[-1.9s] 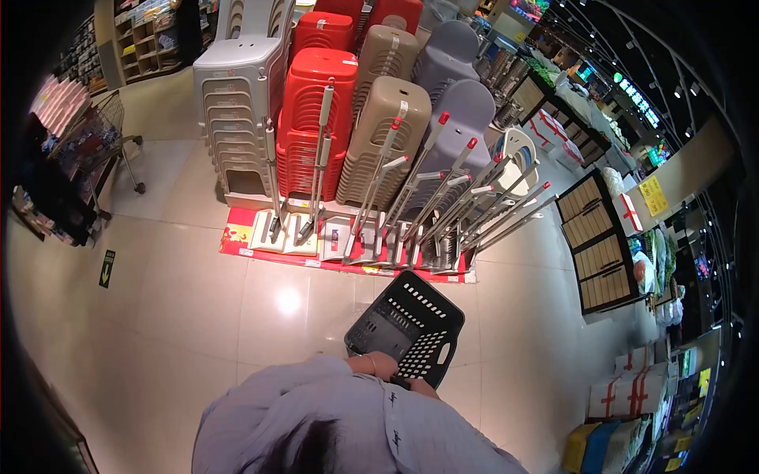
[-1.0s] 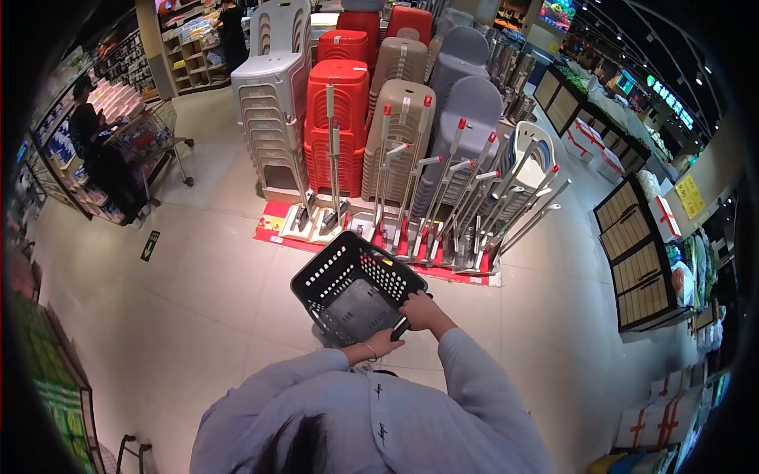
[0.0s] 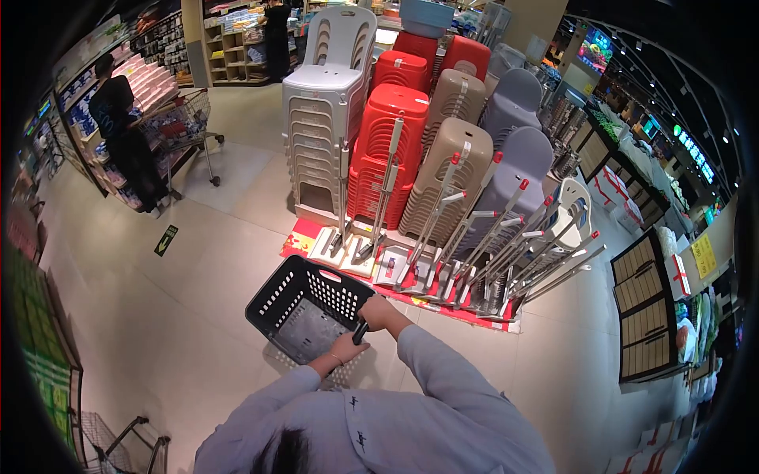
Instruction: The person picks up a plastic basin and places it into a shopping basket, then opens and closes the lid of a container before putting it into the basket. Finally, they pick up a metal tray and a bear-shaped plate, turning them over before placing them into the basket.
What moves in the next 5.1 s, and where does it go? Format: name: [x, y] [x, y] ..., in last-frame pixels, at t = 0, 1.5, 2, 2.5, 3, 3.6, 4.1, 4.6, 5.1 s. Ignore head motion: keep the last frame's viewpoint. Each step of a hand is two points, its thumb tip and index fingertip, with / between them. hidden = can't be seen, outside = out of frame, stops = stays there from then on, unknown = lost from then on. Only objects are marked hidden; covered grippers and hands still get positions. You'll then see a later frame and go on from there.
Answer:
black wheeled shopping basket: [308, 313] [226, 179] [220, 146] [233, 124] [254, 102] [273, 81] [291, 71] [304, 63] [315, 58]
left hand: [370, 346]/[359, 344] [203, 215]/[204, 211] [205, 168]/[206, 166] [215, 145]/[214, 143] [231, 118]/[232, 117] [258, 92]/[258, 92] [277, 78]/[278, 79] [292, 68]/[292, 69] [303, 63]/[305, 64]
right hand: [372, 324]/[371, 321] [209, 214]/[216, 211] [210, 170]/[220, 169] [218, 145]/[226, 145] [236, 116]/[240, 115] [262, 92]/[266, 92] [283, 80]/[285, 78] [297, 71]/[300, 70] [308, 65]/[311, 64]

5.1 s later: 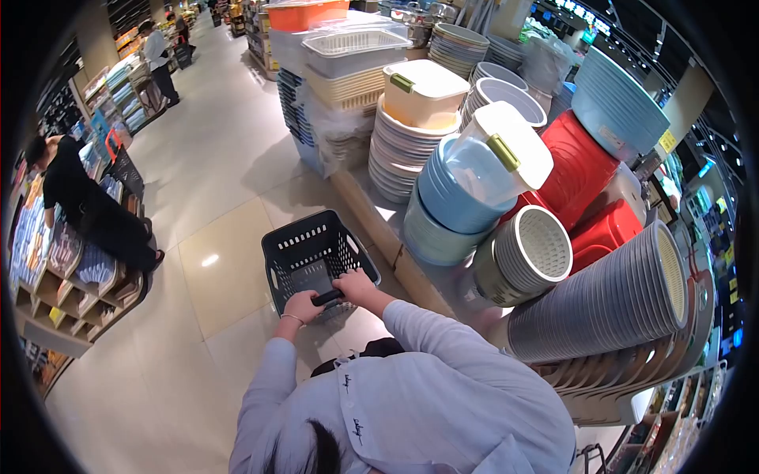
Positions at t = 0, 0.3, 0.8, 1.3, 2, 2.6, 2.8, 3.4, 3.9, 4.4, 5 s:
black wheeled shopping basket: [317, 261] [305, 238] [301, 208] [292, 194] [279, 189] [278, 179] [279, 178] [279, 177] [283, 177] [289, 169] [299, 141]
left hand: [323, 309]/[318, 301] [310, 275]/[306, 270] [297, 237]/[293, 235] [291, 215]/[286, 212] [280, 202]/[281, 206] [275, 193]/[277, 197] [276, 192]/[277, 195] [276, 187]/[277, 192] [277, 189]/[278, 192] [285, 180]/[286, 178] [372, 122]/[371, 119]
right hand: [342, 302]/[342, 291] [338, 263]/[337, 249] [328, 219]/[322, 214] [320, 203]/[314, 195] [314, 197]/[310, 192] [308, 189]/[304, 184] [308, 187]/[305, 183] [307, 180]/[304, 176] [314, 193]/[316, 169] [393, 148]/[413, 139] [435, 130]/[443, 136]

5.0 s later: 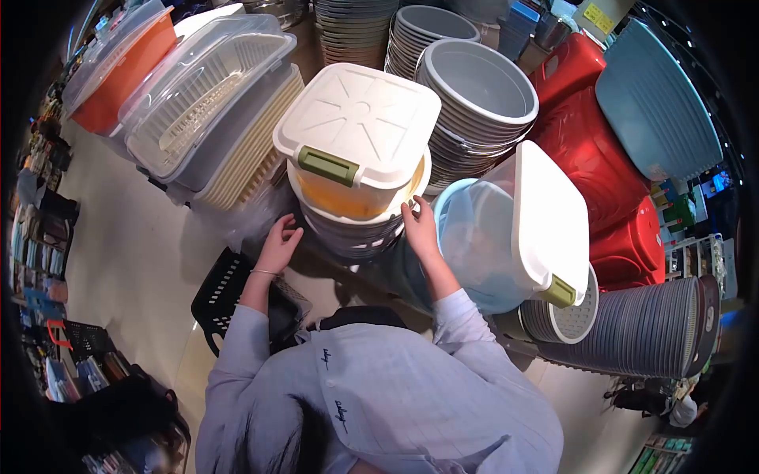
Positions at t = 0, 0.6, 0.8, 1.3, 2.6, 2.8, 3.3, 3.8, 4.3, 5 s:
cream plastic basin with flower print: [358, 198] [358, 198] [354, 205] [352, 206] [346, 163] [343, 161] [285, 221] [201, 320] [182, 339] [174, 341]
cream lidded container with green latch: [357, 136] [357, 136] [356, 135] [357, 129] [458, 104] [464, 102] [524, 72] [409, 107] [384, 127] [361, 139]
left hand: [300, 233]/[292, 218] [308, 189]/[294, 177] [308, 188]/[290, 180] [308, 186]/[289, 182] [305, 170]/[290, 170] [306, 165]/[299, 167] [209, 235]/[221, 233] [159, 361]/[172, 353] [160, 388]/[170, 377] [165, 398]/[172, 386]
right hand: [404, 205]/[415, 199] [423, 168]/[420, 168] [409, 153]/[411, 166] [420, 152]/[415, 162] [548, 187]/[527, 167] [554, 193]/[535, 171] [614, 216]/[600, 180] [491, 183]/[479, 163] [452, 177]/[442, 172] [410, 162]/[404, 163]

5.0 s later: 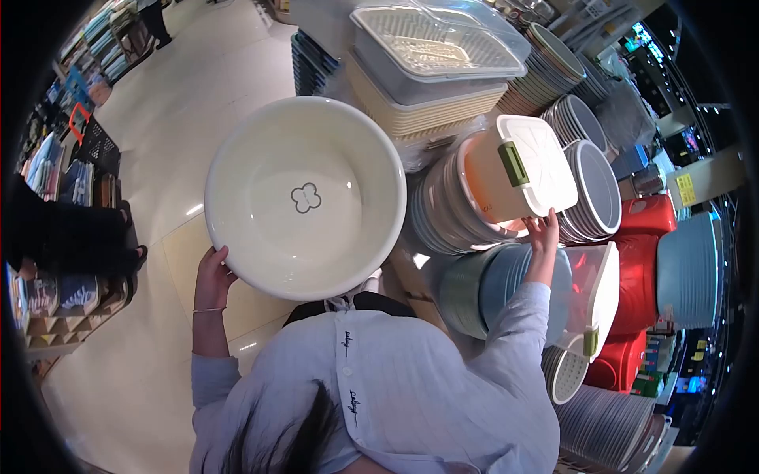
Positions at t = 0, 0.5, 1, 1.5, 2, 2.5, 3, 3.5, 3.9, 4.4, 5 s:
cream plastic basin with flower print: [306, 198] [276, 182] [294, 202] [281, 222] [297, 202] [302, 218] [301, 223] [306, 223] [311, 234] [313, 242] [305, 230]
left hand: [223, 246]/[232, 240] [220, 259]/[217, 245] [209, 265]/[224, 259] [206, 278]/[214, 278] [252, 250]/[246, 245] [272, 247]/[265, 250] [273, 241]/[262, 245] [255, 228]/[255, 225] [256, 239]/[257, 236] stops
right hand: [554, 208]/[543, 206] [541, 219]/[528, 225] [381, 224]/[376, 210] [346, 236]/[351, 220] [362, 224]/[360, 224] [344, 230]/[353, 227] [328, 241]/[335, 244] [315, 245]/[323, 247] [315, 259]/[324, 258] [319, 264]/[327, 267] [306, 249]/[311, 247]

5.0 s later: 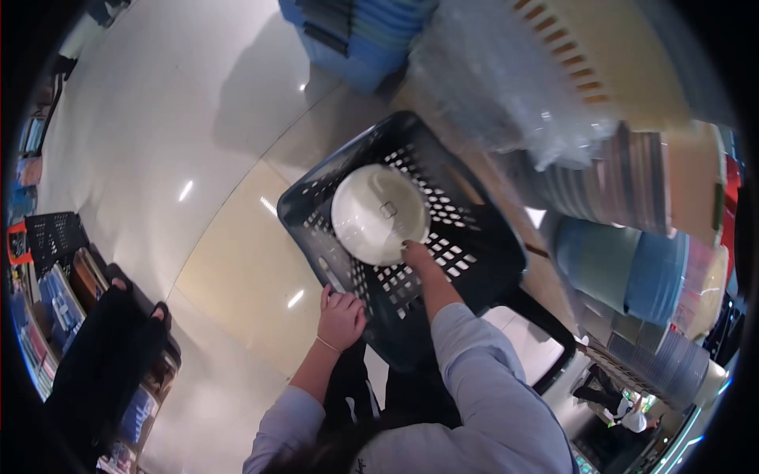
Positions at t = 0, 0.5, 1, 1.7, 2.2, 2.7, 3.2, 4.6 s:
cream plastic basin with flower print: [381, 214] [374, 182] stops
cream lidded container with green latch: [694, 184] [694, 184] [694, 184] [694, 184] [697, 176] [697, 175] [709, 194] [718, 207]
left hand: [362, 310]/[361, 307] [426, 316]/[421, 309] [535, 407]/[548, 388] [598, 338]/[582, 318] [710, 184]/[699, 146] [720, 185]/[711, 161] [732, 195]/[724, 192] [715, 201]/[711, 179]
right hand: [401, 251]/[403, 242] [452, 283]/[449, 262] [581, 396]/[585, 383] [693, 298]/[691, 286] [714, 248]/[706, 238] [714, 245]/[706, 237] [716, 238]/[728, 229] unknown

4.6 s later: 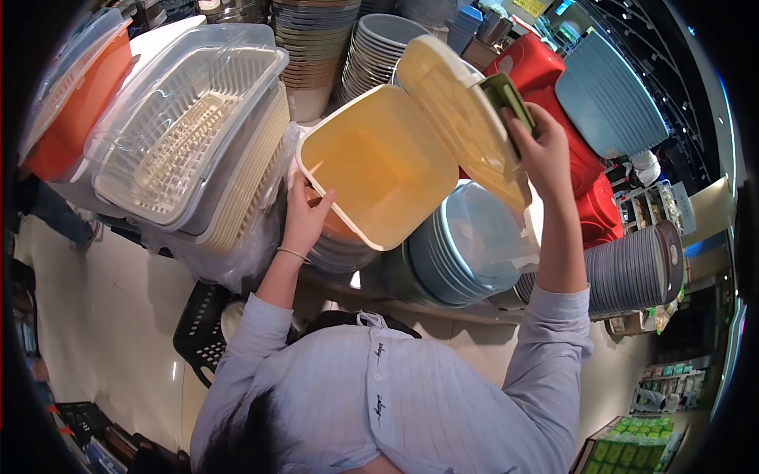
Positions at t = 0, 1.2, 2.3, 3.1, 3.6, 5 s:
cream lidded container with green latch: [382, 166] [377, 182] [373, 185] [372, 177] [376, 183] [401, 298]
left hand: [330, 191]/[316, 178] [315, 217]/[306, 200] [326, 221]/[319, 203] [339, 218]/[329, 198] [333, 219]/[329, 201] [440, 441]/[430, 438]
right hand: [506, 117]/[507, 114] [566, 255]/[562, 243] [422, 246]/[432, 220] [348, 206]/[355, 186] [431, 177]/[442, 174] [509, 285]/[489, 272]

